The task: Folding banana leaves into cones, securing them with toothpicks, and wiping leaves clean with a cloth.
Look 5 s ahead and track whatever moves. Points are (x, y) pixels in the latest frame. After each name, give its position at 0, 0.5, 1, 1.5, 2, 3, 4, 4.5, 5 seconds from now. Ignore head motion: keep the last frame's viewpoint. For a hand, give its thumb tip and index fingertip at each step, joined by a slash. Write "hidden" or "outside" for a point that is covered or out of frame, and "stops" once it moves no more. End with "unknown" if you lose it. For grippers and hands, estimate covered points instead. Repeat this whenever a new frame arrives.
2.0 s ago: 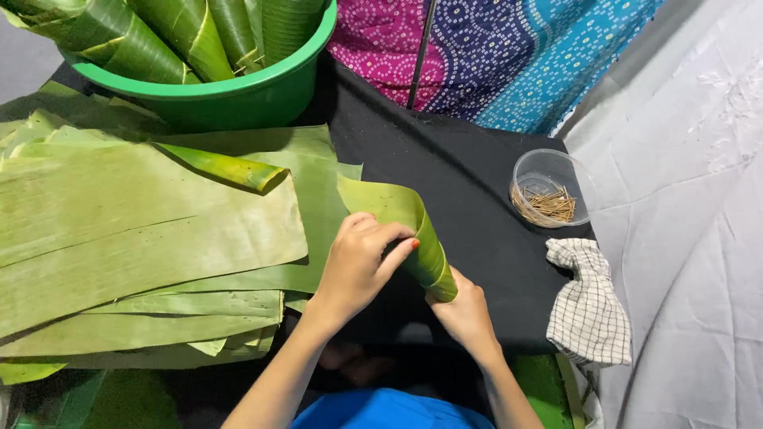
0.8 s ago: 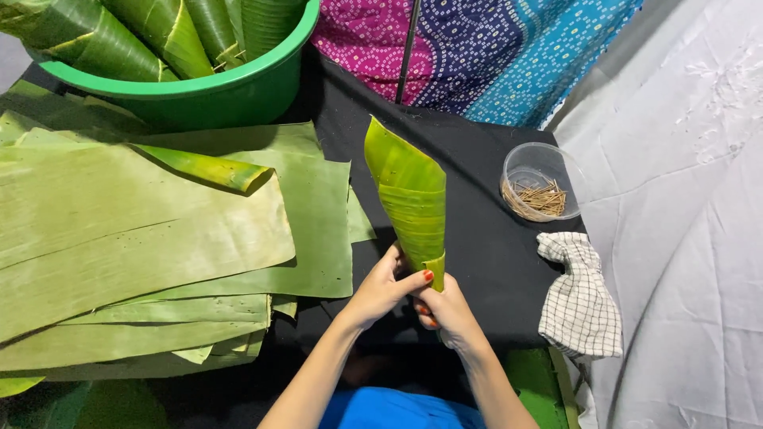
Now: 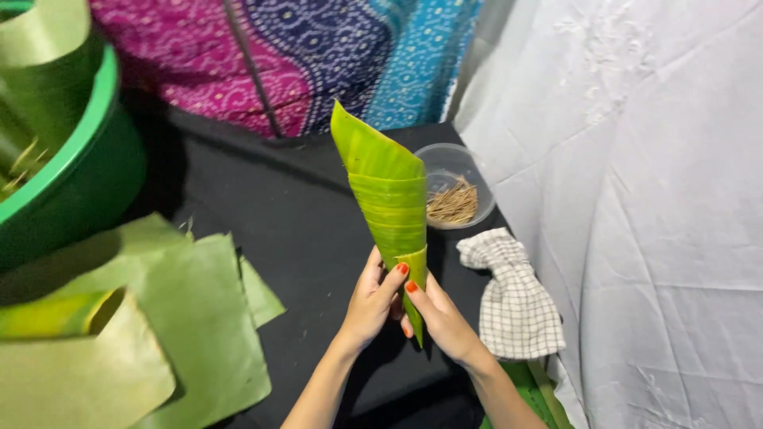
rolled banana leaf cone: (391, 205) (404, 151) (388, 154) stops
left hand: (402, 268)/(407, 240) (410, 192)/(409, 170) (395, 189)/(397, 174) stops
right hand: (410, 287)/(395, 262) (449, 215)/(443, 219) (447, 186)/(437, 182) (445, 190)/(442, 189) (446, 185)/(439, 182) (441, 192)/(438, 191) (453, 188)/(448, 188) (443, 195)/(438, 191) (445, 198)/(439, 197)

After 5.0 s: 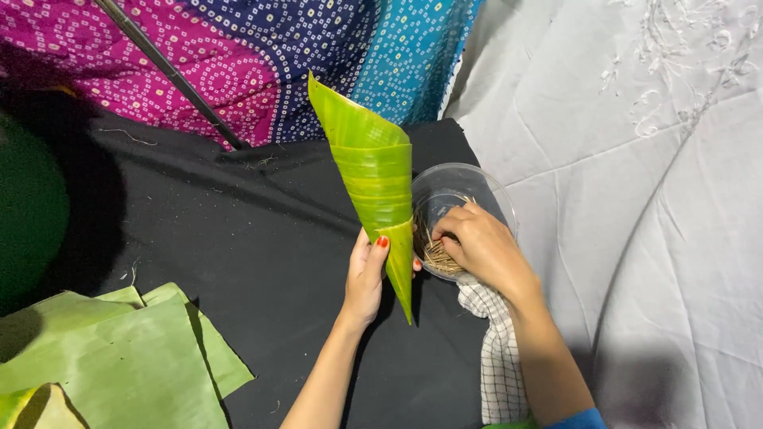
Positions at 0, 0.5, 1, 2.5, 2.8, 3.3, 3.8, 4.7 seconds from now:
rolled banana leaf cone: (378, 188) (375, 187) (353, 200) (188, 374) (216, 345) (193, 374) (220, 358) (225, 350)
wooden toothpick: hidden hidden (434, 244) outside outside outside outside outside
left hand: (380, 237)/(389, 213) (379, 236)/(388, 211) (361, 261)/(366, 227) outside/(196, 401) outside/(222, 388) outside/(209, 403) outside/(243, 381) outside/(237, 370)
right hand: (446, 242)/(440, 239) (434, 238)/(439, 238) (431, 252)/(434, 238) outside outside outside outside (254, 428)/(256, 416)

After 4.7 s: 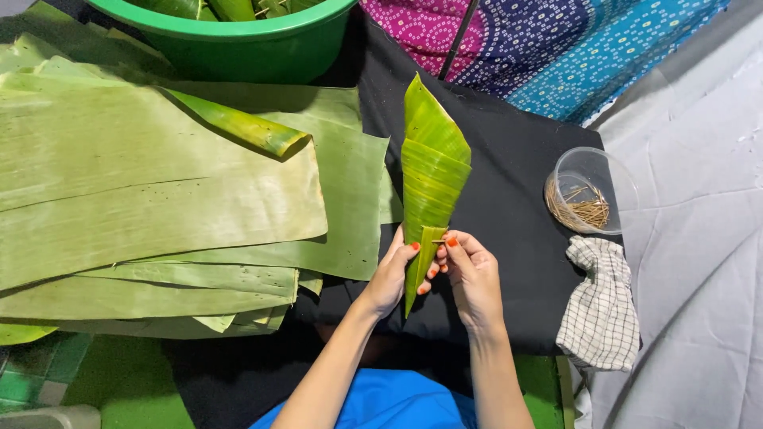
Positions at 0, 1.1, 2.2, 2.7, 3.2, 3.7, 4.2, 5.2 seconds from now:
rolled banana leaf cone: (433, 187) (433, 182) (418, 183) (391, 188) (383, 192) (383, 203) (380, 210) (397, 203)
wooden toothpick: (439, 241) (435, 241) (419, 238) (417, 246) (433, 245) (437, 247) hidden hidden
left hand: (416, 242)/(422, 210) (420, 243)/(424, 207) (420, 237)/(417, 203) (392, 227)/(406, 200) (410, 235)/(386, 198) (415, 243)/(396, 206) (414, 240)/(401, 206) (444, 260)/(416, 215)
right hand: (447, 236)/(441, 236) (440, 238)/(436, 239) (430, 250)/(445, 234) (426, 271)/(433, 239) (433, 270)/(445, 240) (461, 255)/(462, 240) (469, 255)/(468, 249) (442, 269)/(450, 249)

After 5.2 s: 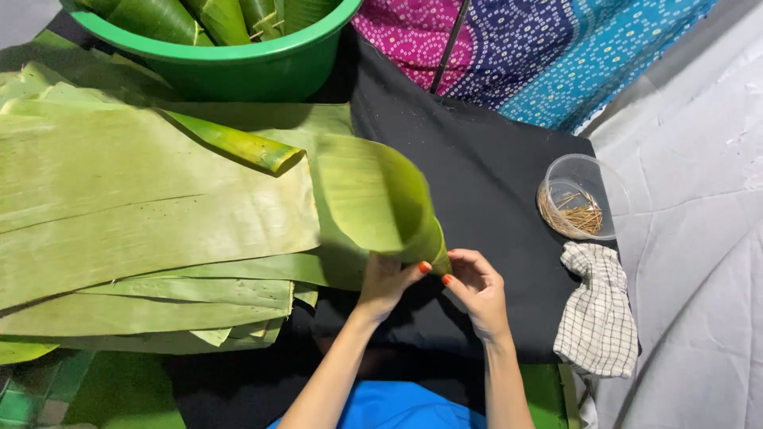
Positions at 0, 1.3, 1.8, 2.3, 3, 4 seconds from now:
rolled banana leaf cone: (391, 212) (482, 263) (476, 205) (463, 200) (423, 195) (409, 207)
left hand: (439, 267)/(411, 223) (471, 310)/(458, 234) (448, 274)/(440, 217) (437, 267)/(428, 218) (411, 244)/(415, 221) (425, 271)/(411, 227)
right hand: (438, 277)/(445, 256) (446, 291)/(447, 270) (444, 288)/(437, 282) (444, 289)/(432, 267) (440, 284)/(422, 278) (434, 295)/(426, 259)

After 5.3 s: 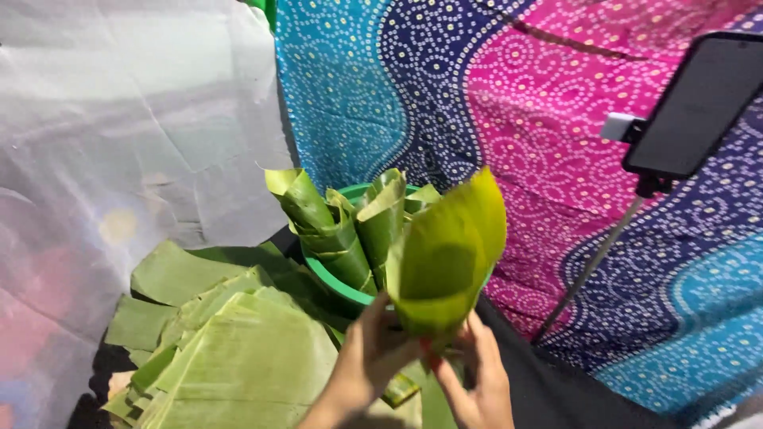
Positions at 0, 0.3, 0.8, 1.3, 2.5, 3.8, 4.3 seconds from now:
rolled banana leaf cone: (441, 262) (409, 137) (370, 174) (385, 203) (378, 260) stops
large pale split banana leaf sheet: (256, 369) (256, 369) (256, 369) (256, 369) (256, 369) (307, 369) (306, 343)
left hand: (424, 350)/(419, 295) (394, 204)/(374, 163) (373, 209)/(354, 170) (382, 227)/(373, 208) (224, 385)/(209, 362) (205, 411)/(182, 396) (196, 422)/(196, 395)
right hand: (432, 365)/(461, 310) (395, 219)/(423, 173) (370, 217)/(385, 173) (385, 233)/(390, 207) outside/(387, 395) (416, 419)/(413, 415) (412, 394)/(425, 380)

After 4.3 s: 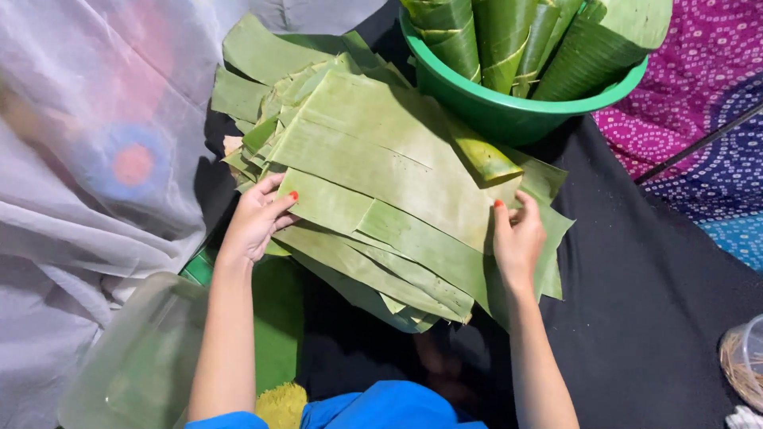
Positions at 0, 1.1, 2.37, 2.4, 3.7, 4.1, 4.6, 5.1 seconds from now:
green rectangular banana leaf sheet: (435, 248) (423, 254) (444, 214) (440, 199) (411, 188) (413, 197) (553, 275) (595, 348)
large pale split banana leaf sheet: (387, 155) (347, 148) stops
left hand: (296, 196)/(291, 179) (362, 221)/(362, 209) (242, 201)/(248, 182) (250, 190)/(255, 169) (334, 155)/(315, 142) (342, 136)/(324, 135) (491, 197)/(474, 187) (539, 272)/(524, 262)
right hand: (499, 205)/(513, 196) (480, 281)/(480, 274) (567, 334)/(569, 303) (554, 310)/(552, 284) (486, 239)/(488, 261) (494, 242)/(497, 274) (655, 369)/(656, 367) outside

